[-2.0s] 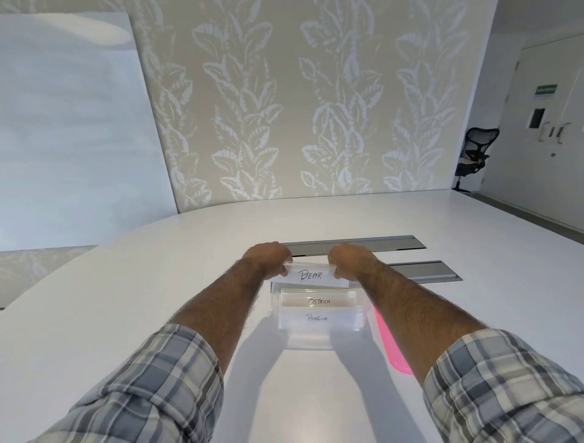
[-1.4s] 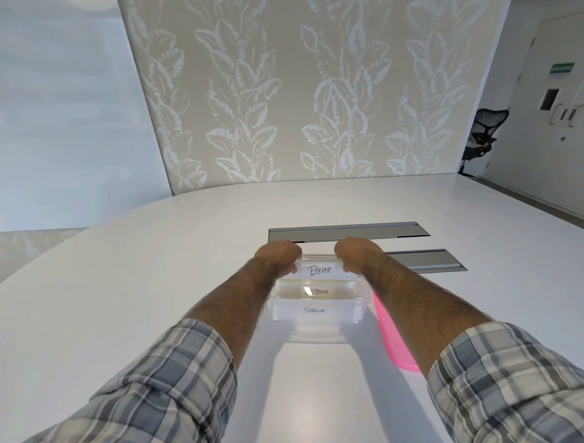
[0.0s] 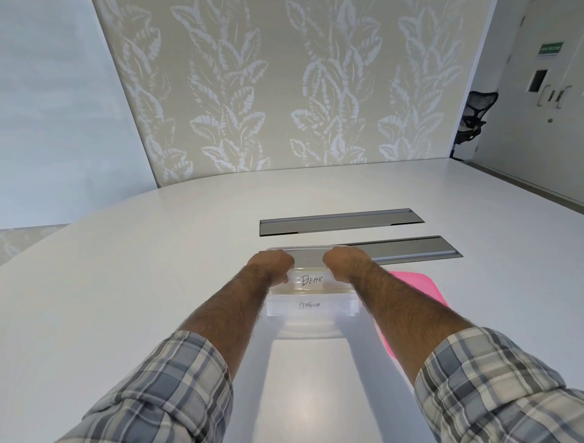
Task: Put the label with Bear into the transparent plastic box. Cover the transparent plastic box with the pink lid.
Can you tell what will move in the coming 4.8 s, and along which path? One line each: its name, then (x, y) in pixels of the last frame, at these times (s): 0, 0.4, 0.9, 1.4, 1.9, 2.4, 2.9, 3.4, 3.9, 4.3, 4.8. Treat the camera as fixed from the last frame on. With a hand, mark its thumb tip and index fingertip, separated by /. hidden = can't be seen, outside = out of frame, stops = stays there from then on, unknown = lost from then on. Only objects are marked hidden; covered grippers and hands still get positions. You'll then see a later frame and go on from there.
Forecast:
pink plastic lid: (417, 309) (417, 309) (417, 309) (417, 309) (417, 309) (417, 309) (417, 309) (417, 309) (423, 314) (435, 297) (431, 272)
left hand: (282, 277)/(288, 266) (288, 268)/(289, 260) (279, 239)/(274, 216) (284, 228)/(271, 195) (329, 245)/(317, 204) (414, 283)/(397, 239) (434, 316)/(412, 279) (422, 332)/(392, 310) (419, 319)/(390, 298) (414, 294)/(407, 285) (413, 255)/(411, 250)
right hand: (343, 262)/(337, 264) (334, 265)/(335, 264) (309, 249)/(324, 223) (318, 232)/(335, 190) (377, 252)/(398, 199) (459, 284)/(474, 229) (457, 295)/(457, 253) (442, 319)/(447, 285) (443, 303)/(445, 294) (465, 270)/(450, 282) (478, 236)/(476, 232)

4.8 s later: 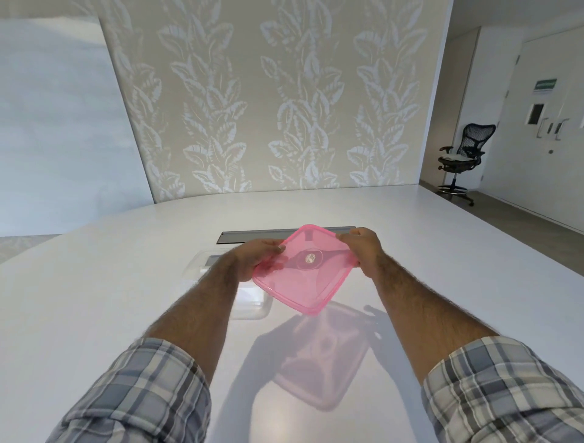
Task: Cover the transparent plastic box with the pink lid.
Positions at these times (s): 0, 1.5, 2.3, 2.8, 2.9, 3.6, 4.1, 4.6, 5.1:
pink plastic lid: (308, 267) (218, 229) (226, 257) (228, 263) (229, 265) (234, 266) (238, 268) stops
left hand: (282, 250)/(289, 248) (163, 227)/(168, 218) (181, 249)/(181, 250) (186, 257)/(184, 259) (187, 258)/(184, 260) (189, 256)/(190, 260) (205, 246)/(202, 249) stops
right hand: (335, 237)/(341, 236) (246, 217)/(262, 225) (246, 252)/(258, 253) (252, 258)/(261, 259) (252, 258)/(261, 259) (256, 258)/(265, 260) (265, 249)/(271, 254) (266, 245)/(266, 252) (268, 244)/(273, 249)

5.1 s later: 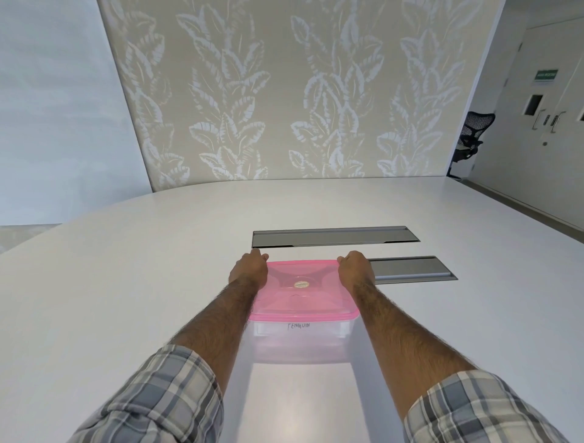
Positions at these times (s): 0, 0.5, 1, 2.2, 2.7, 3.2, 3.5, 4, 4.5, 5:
left hand: (262, 255)/(257, 259) (271, 261)/(266, 259) (299, 278)/(270, 259) (299, 279)/(270, 258) (299, 279)/(272, 258) (299, 280)/(273, 258) (299, 280)/(273, 258) (299, 280)/(273, 258) (300, 281)/(274, 259) (302, 284)/(276, 262)
right hand: (342, 258)/(346, 263) (342, 258)/(347, 263) (343, 257)/(349, 263) (334, 249)/(340, 258) (338, 250)/(347, 262) (339, 255)/(343, 262) (332, 243)/(343, 254) (334, 252)/(343, 261) (335, 259)/(347, 276) (351, 279)/(358, 296)

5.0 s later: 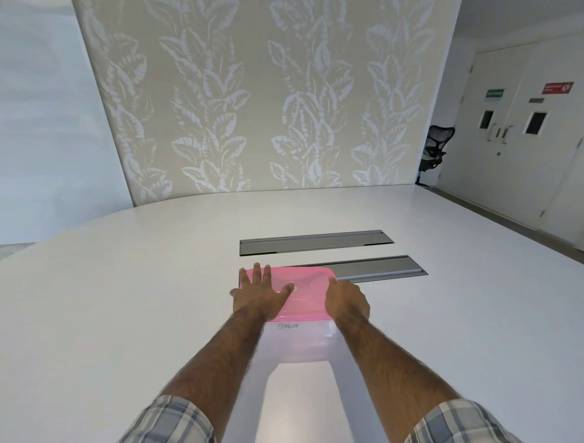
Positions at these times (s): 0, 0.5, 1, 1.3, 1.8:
left hand: (291, 283)/(266, 265) (284, 282)/(264, 264) (264, 277)/(248, 277) (237, 291)/(237, 296) (259, 285)/(254, 268)
right hand: (335, 277)/(342, 292) (305, 279)/(315, 267) (295, 281)/(312, 264) (295, 282)/(313, 266) (293, 286)/(313, 267)

